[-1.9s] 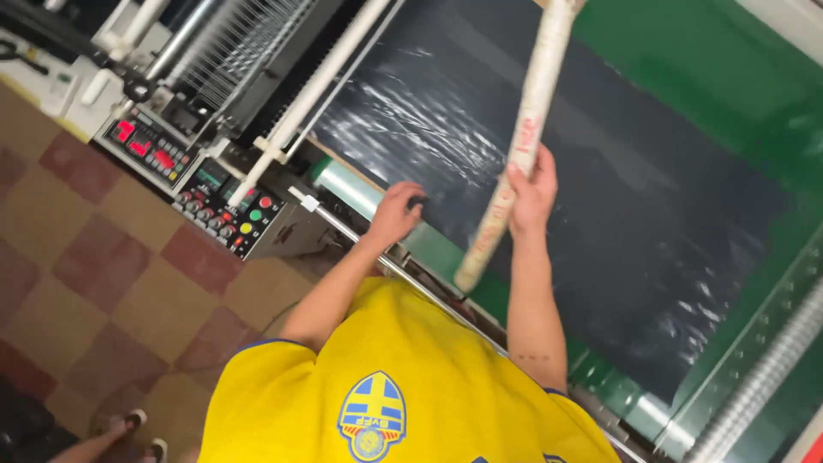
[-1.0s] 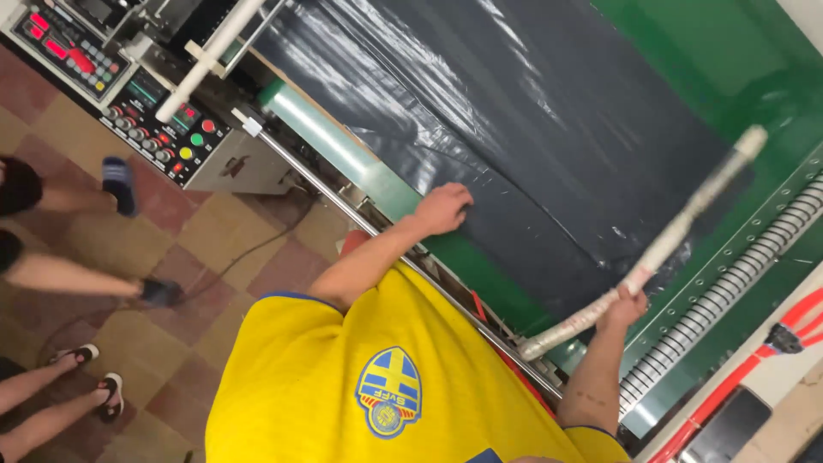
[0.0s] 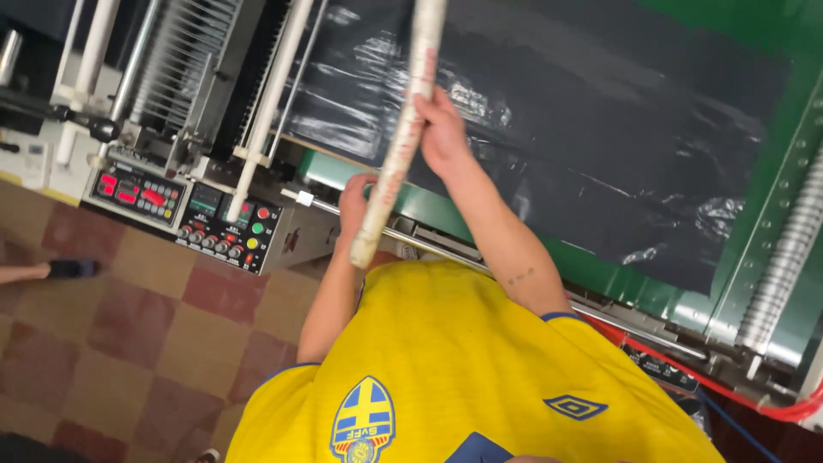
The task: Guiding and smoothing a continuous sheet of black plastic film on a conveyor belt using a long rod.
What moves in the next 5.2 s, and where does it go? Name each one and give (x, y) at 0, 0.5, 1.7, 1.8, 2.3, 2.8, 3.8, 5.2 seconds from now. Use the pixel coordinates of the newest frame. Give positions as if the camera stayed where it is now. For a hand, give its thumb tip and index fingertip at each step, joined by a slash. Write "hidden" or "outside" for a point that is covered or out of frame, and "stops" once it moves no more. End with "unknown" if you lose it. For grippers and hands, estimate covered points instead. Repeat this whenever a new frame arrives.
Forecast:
long white rod with red lettering: (409, 126) (624, 216) (408, 120) (410, 131) (691, 219) (633, 173) (625, 145) (407, 129)
black plastic film: (540, 129) (516, 100) (572, 134) (572, 134) (527, 124) (539, 118) (534, 114) (553, 135)
left hand: (383, 191)/(380, 183) (464, 214)/(471, 208) (371, 198)/(371, 185) (380, 200)/(377, 192) (497, 231)/(503, 208) (488, 220)/(494, 196) (476, 185)/(479, 168) (373, 225)/(367, 211)
right hand: (416, 98)/(418, 86) (636, 188)/(634, 185) (412, 95)/(412, 85) (418, 105)/(417, 96) (676, 218)/(686, 213) (622, 169)/(642, 159) (600, 160)/(611, 156) (418, 92)/(418, 81)

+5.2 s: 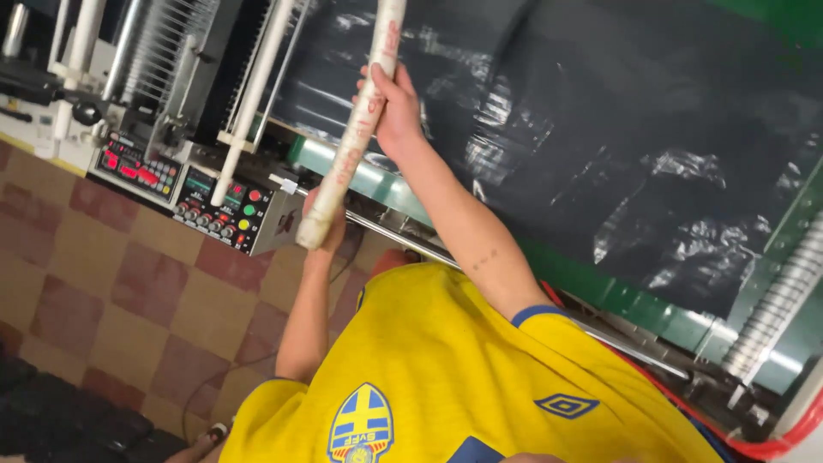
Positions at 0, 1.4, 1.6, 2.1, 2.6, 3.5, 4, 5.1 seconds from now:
long white rod with red lettering: (369, 109) (451, 63) (396, 90) (671, 193) (697, 205) (457, 130) (738, 224) (385, 125)
black plastic film: (559, 135) (559, 135) (559, 135) (504, 105) (519, 107) (529, 136) (511, 127) (540, 141)
left hand: (341, 205)/(335, 191) (373, 175)/(373, 166) (346, 172)/(344, 163) (451, 204)/(455, 191) (482, 224)/(492, 205) (387, 194)/(388, 183) (493, 227)/(500, 208) (348, 171)/(346, 164)
right hand: (379, 72)/(383, 60) (448, 88)/(446, 74) (394, 84)/(392, 70) (650, 204)/(662, 200) (673, 215)/(698, 212) (456, 124)/(463, 118) (729, 237)/(740, 238) (390, 100)/(397, 84)

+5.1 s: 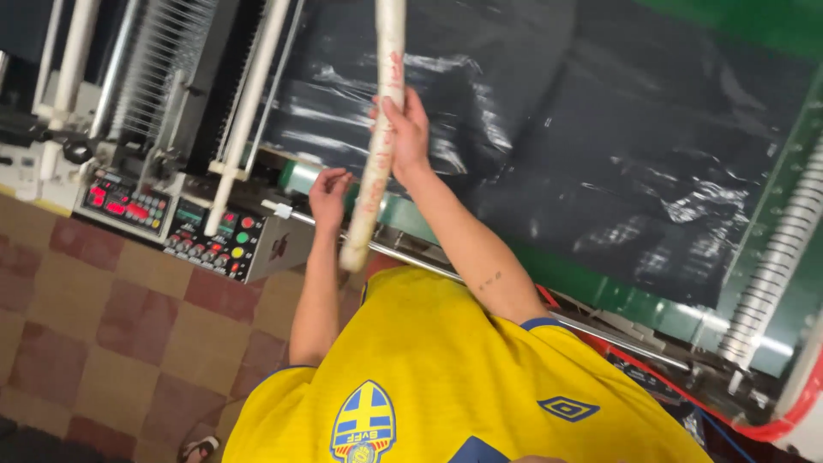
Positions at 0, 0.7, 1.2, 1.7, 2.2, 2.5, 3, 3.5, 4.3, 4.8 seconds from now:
long white rod with red lettering: (386, 126) (716, 188) (497, 131) (398, 146) (662, 198) (625, 172) (550, 137) (455, 119) (652, 195) (653, 204)
black plastic film: (534, 129) (497, 109) (530, 134) (530, 134) (535, 143) (598, 166) (664, 229) (664, 229) (485, 119) (531, 132)
left hand: (349, 175)/(347, 169) (492, 229)/(495, 206) (396, 201)/(397, 185) (370, 193)/(369, 182) (434, 231)/(435, 220) (439, 235)/(441, 224) (408, 218)/(412, 207) (355, 216)/(358, 207) (461, 235)/(465, 225) (531, 269)/(556, 241)
right hand: (390, 101)/(395, 87) (684, 204)/(715, 202) (503, 119)/(509, 103) (398, 123)/(403, 104) (648, 189)/(675, 185) (602, 194)/(627, 189) (536, 190)/(557, 178) (461, 93)/(465, 85) (645, 189)/(654, 190) (640, 201)/(667, 185)

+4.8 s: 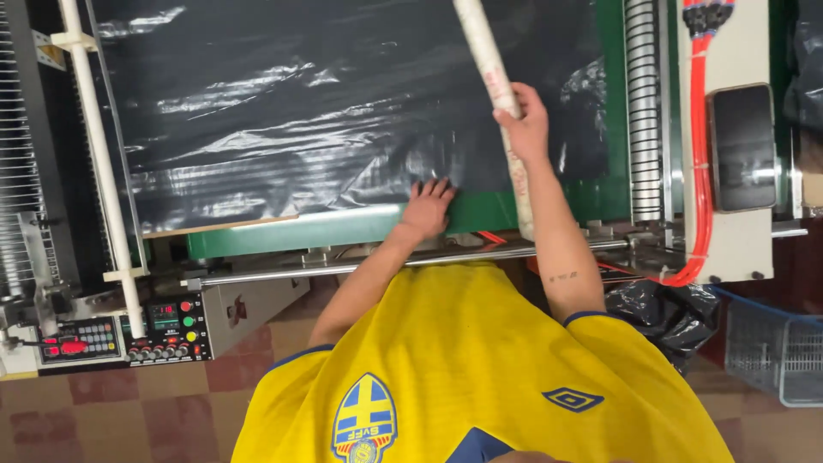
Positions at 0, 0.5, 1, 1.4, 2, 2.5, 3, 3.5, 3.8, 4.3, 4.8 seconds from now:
long white rod with red lettering: (507, 109) (341, 121) (204, 166) (158, 188) (530, 96) (527, 85) (283, 130) (369, 112) (575, 87) (497, 88) (225, 185)
black plastic film: (354, 103) (332, 125) (332, 125) (332, 125) (361, 114) (357, 102) (343, 114) (366, 109) (346, 129) (319, 143) (319, 143)
left hand: (447, 220)/(455, 183) (343, 229)/(342, 211) (222, 268)/(221, 260) (217, 257)/(204, 253) (347, 223)/(348, 214) (420, 212)/(421, 188) (334, 229)/(323, 210) (274, 245)/(273, 237) (364, 221)/(364, 208) (385, 224)/(378, 193) (272, 263)/(262, 250)
right hand: (495, 112)/(509, 85) (335, 113)/(338, 93) (183, 139)/(186, 127) (132, 155)/(137, 143) (517, 93)/(532, 72) (516, 84)/(533, 56) (270, 106)/(270, 83) (364, 107)/(368, 100) (566, 105)/(575, 96) (487, 97)/(501, 74) (211, 157)/(208, 141)

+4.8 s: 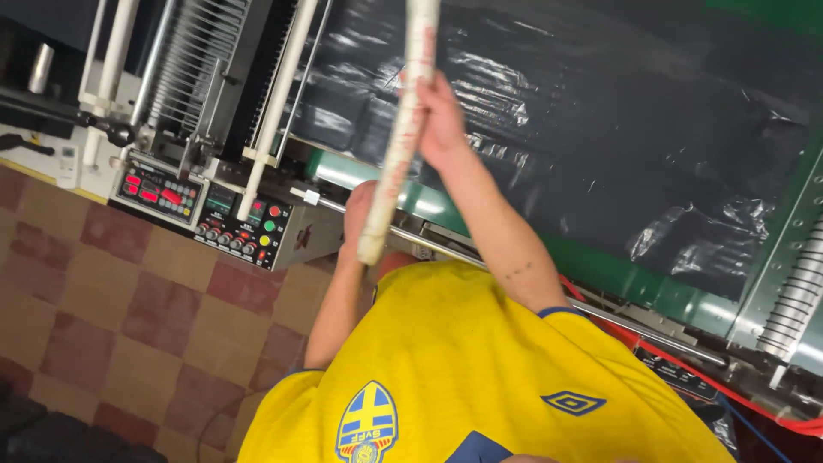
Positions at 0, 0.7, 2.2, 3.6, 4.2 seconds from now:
long white rod with red lettering: (410, 116) (741, 201) (697, 177) (454, 129) (716, 209)
black plastic film: (553, 129) (524, 115) (528, 123) (561, 131) (548, 125)
left hand: (385, 204)/(382, 188) (496, 217)/(503, 201) (471, 206)/(474, 195) (384, 198)/(386, 188) (524, 228)/(529, 204)
right hand: (418, 86)/(420, 71) (715, 210)/(743, 208) (675, 176)/(697, 175) (456, 119)/(462, 112) (705, 208)/(731, 203)

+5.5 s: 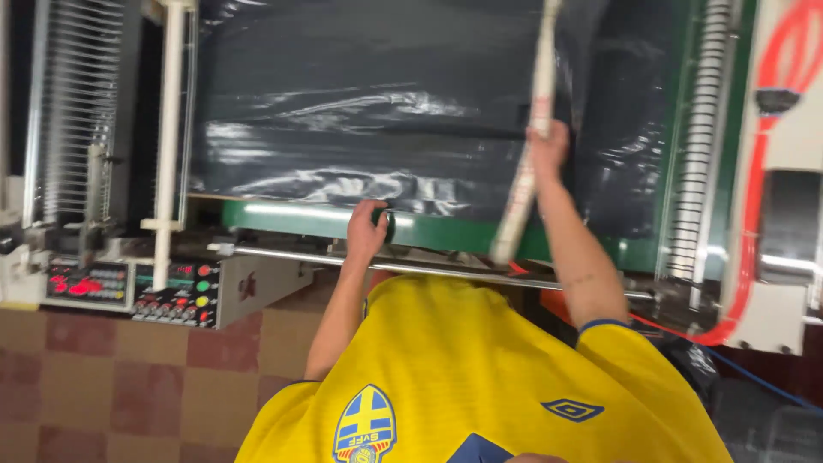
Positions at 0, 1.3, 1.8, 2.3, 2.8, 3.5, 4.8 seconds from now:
long white rod with red lettering: (540, 126) (284, 147) (615, 136) (581, 102) (297, 147) (621, 139) (324, 150)
black plastic film: (418, 105) (438, 124) (432, 113) (425, 123) (425, 123) (429, 113) (444, 128)
left hand: (383, 214)/(386, 204) (302, 240)/(298, 224) (406, 224)/(408, 213) (431, 227)/(430, 202) (323, 245)/(319, 234) (403, 232)/(405, 223) (310, 230)/(308, 219)
right hand: (525, 129)/(543, 123) (271, 117)/(280, 113) (596, 140)/(616, 136) (573, 107)/(590, 100) (280, 111)/(290, 95) (603, 148)/(620, 142) (317, 134)/(325, 120)

